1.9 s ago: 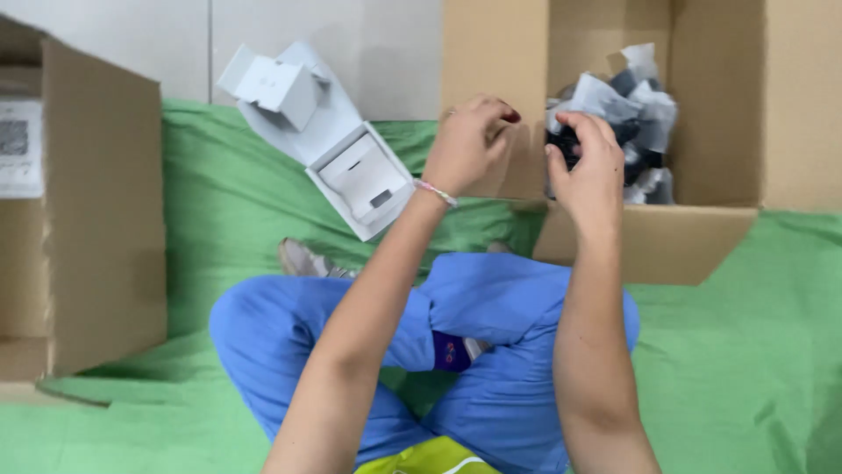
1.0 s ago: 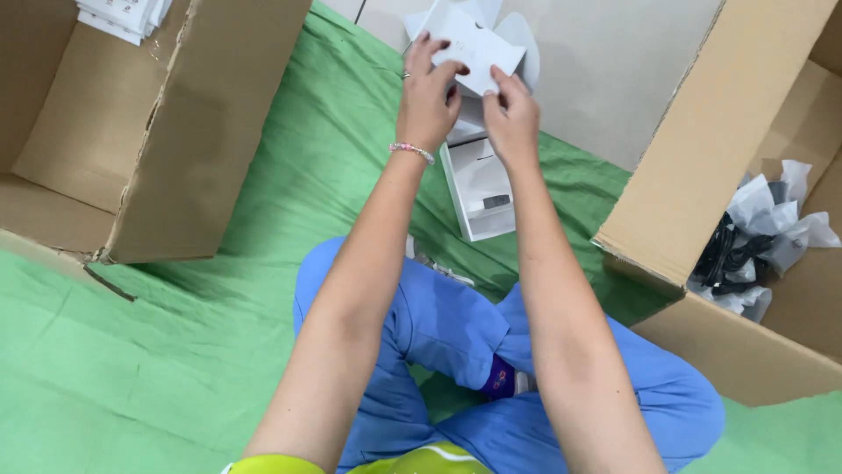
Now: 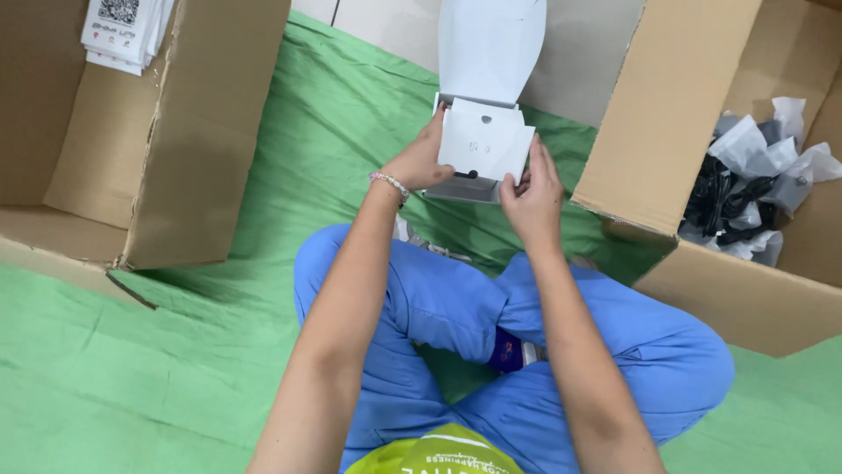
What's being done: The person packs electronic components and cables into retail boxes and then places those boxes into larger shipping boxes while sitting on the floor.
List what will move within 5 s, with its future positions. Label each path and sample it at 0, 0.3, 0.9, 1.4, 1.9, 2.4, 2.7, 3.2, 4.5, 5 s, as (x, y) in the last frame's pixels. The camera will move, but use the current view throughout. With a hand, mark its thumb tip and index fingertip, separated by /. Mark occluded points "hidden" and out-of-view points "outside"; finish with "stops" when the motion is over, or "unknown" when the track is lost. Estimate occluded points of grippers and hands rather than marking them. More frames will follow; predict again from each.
white JioVoiceBox retail box: (482, 132) (480, 135) (501, 104) (508, 101) (471, 117) (480, 117) (478, 119) (478, 110) (470, 109) (472, 118)
white folded cardboard insert: (483, 142) (481, 145) (482, 119) (499, 82) (502, 137) (494, 135) (492, 137) (488, 130) (482, 134) (482, 142)
left hand: (452, 168)/(442, 103) (441, 151)/(430, 111) (453, 111)/(471, 80) (450, 97)/(435, 33) (442, 185)/(433, 170) (455, 136)/(444, 115) (459, 125)/(438, 94) (457, 123)/(437, 72) (437, 131)/(412, 91) (436, 134)/(414, 94)
right hand: (514, 173)/(538, 131) (509, 183)/(531, 135) (524, 158)/(548, 108) (520, 81)/(521, 72) (548, 145)/(554, 144) (530, 142)/(541, 130) (536, 137)/(546, 126) (525, 131)/(533, 120) (514, 147)/(518, 132) (516, 158)/(518, 120)

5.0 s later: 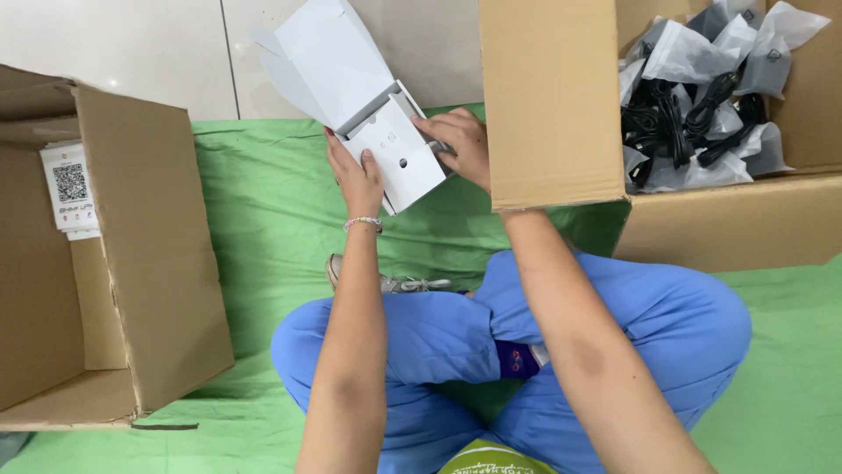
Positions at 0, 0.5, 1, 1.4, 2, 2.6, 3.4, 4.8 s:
white JioVoiceBox retail box: (379, 132) (387, 136) (387, 139) (391, 139) (391, 142) (397, 142) (396, 136) (419, 157)
white folded cardboard insert: (395, 151) (397, 157) (399, 157) (402, 161) (402, 166) (405, 165) (404, 154) hidden
left hand: (366, 154)/(325, 129) (370, 157)/(335, 132) (376, 153)/(332, 127) (369, 117)/(404, 99) (378, 131)/(385, 119) (373, 139)/(379, 133) (403, 203)/(377, 131) (368, 140)/(365, 122)
right hand: (435, 152)/(415, 118) (430, 158)/(433, 151) (433, 156)/(437, 153) (433, 161)/(439, 158) (433, 164)/(440, 159) (445, 160)/(444, 140) (434, 182)/(417, 128) (476, 133)/(466, 109)

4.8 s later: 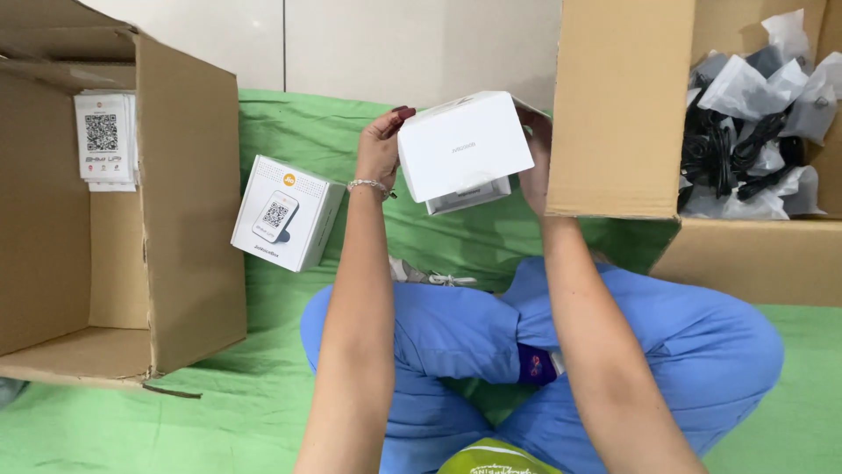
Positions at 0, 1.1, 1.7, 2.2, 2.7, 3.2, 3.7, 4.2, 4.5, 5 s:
white JioVoiceBox retail box: (463, 151) (463, 152) (460, 155) (446, 162) (443, 142) (449, 133) (442, 133) (784, 99) outside outside
left hand: (413, 128)/(413, 109) (441, 175)/(406, 106) (399, 166)/(404, 111) (436, 160)/(398, 105) (438, 178)/(412, 165) (432, 197)/(411, 146) (412, 132)/(392, 104) (674, 187)/(650, 84) outside outside
right hand: (528, 133)/(520, 109) (484, 142)/(492, 117) (508, 158)/(505, 113) (474, 175)/(487, 126) (478, 178)/(482, 163) (480, 170)/(500, 129) (465, 143)/(491, 97) (832, 229)/outside outside outside

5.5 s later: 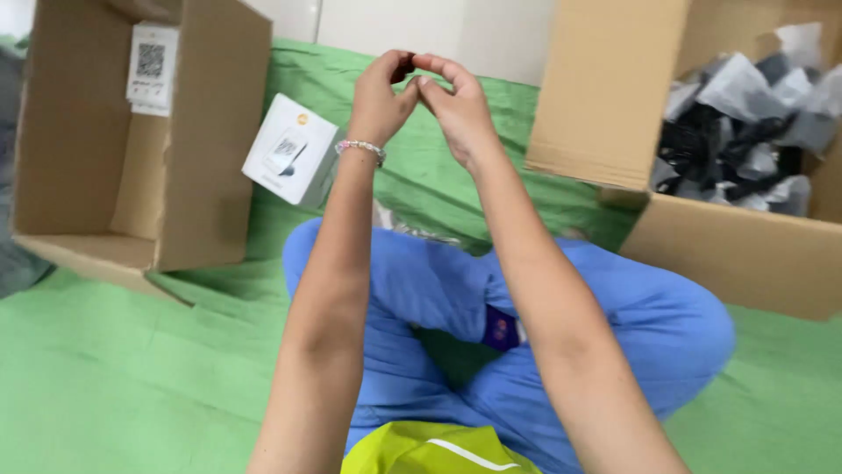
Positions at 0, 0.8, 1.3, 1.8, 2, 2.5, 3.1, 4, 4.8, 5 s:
white JioVoiceBox retail box: (293, 151) (372, 117) (409, 132) (415, 139) (429, 123) (425, 112) (414, 113) (408, 110) stops
white folded cardboard insert: hidden hidden hidden hidden (427, 122) (434, 124) (440, 134) (371, 166) (365, 182) (365, 182)
power adapter in translucent wrap: hidden hidden hidden hidden hidden hidden hidden (419, 131) (456, 122) (465, 122)
coiled black cable: hidden hidden hidden hidden hidden hidden hidden (402, 133) (427, 127) (433, 127)
left hand: (419, 78)/(412, 56) (371, 152)/(371, 159) (372, 137)/(389, 144) (384, 136)/(399, 137) (386, 135)/(401, 138) (408, 156)/(375, 118) (405, 146)/(408, 146) (307, 155)/(312, 137) (406, 128)/(413, 131) (417, 128)/(420, 139)
right hand: (420, 82)/(415, 61) (405, 152)/(422, 110) (445, 150)/(449, 156) (450, 163)/(435, 186) (460, 123)/(419, 137) (437, 152)/(420, 128) (452, 145)/(451, 123) (423, 143)/(427, 117) (468, 121)/(457, 103) (476, 122)/(464, 100)

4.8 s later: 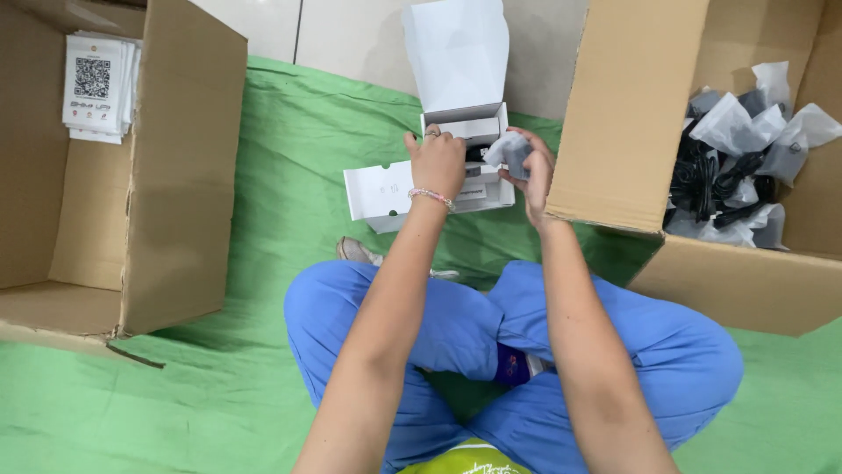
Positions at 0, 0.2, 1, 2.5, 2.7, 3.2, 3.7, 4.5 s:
white JioVoiceBox retail box: (466, 138) (466, 138) (466, 138) (466, 138) (466, 138) (471, 145) (471, 149) (482, 152)
white folded cardboard insert: (382, 195) (382, 195) (382, 195) (434, 159) (457, 142) (472, 152) (468, 156) (475, 161)
power adapter in translucent wrap: (510, 154) (520, 155) (548, 141) hidden hidden hidden hidden hidden
coiled black cable: (474, 153) (475, 150) (522, 104) hidden hidden hidden hidden hidden
left hand: (452, 151)/(457, 154) (457, 149)/(459, 160) (531, 142)/(535, 103) (396, 153)/(397, 128) (421, 144)/(412, 115) (444, 154)/(429, 118) (444, 156)/(429, 126) (456, 133)/(451, 123)
right hand: (525, 156)/(512, 134) (533, 158)/(521, 131) (552, 163)/(579, 116) (471, 188)/(485, 159) (499, 167)/(505, 137) (515, 176)/(522, 142) (516, 181)/(519, 151) (526, 179)/(527, 157)

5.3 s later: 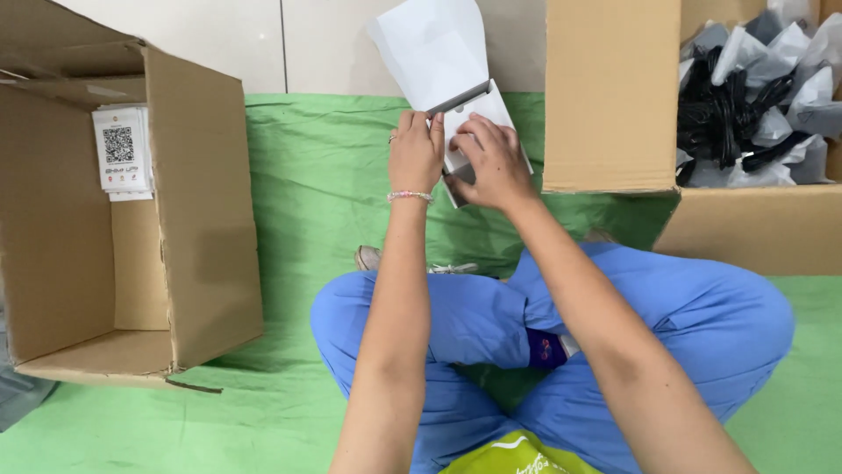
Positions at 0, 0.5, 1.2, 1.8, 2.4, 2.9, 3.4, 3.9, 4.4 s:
white JioVoiceBox retail box: (467, 121) (461, 119) (467, 113) (465, 111) (466, 106) (466, 114) (451, 137) (447, 138) (457, 140)
white folded cardboard insert: (474, 129) (472, 126) (477, 116) (477, 116) (477, 116) (477, 116) (450, 146) (449, 143) (457, 143)
left hand: (440, 118)/(430, 121) (451, 181)/(422, 145) (428, 151)/(430, 135) (418, 139)/(424, 129) (444, 138)/(435, 134) (438, 126)/(428, 137) (420, 124)/(414, 124) (410, 127)/(401, 104) (410, 126)/(404, 112)
right hand: (454, 183)/(455, 144) (459, 189)/(453, 160) (477, 163)/(478, 156) (470, 161)/(471, 154) (479, 157)/(480, 152) (467, 153)/(467, 150) (497, 146)/(493, 126) (478, 144)/(490, 95) (536, 112)/(515, 104)

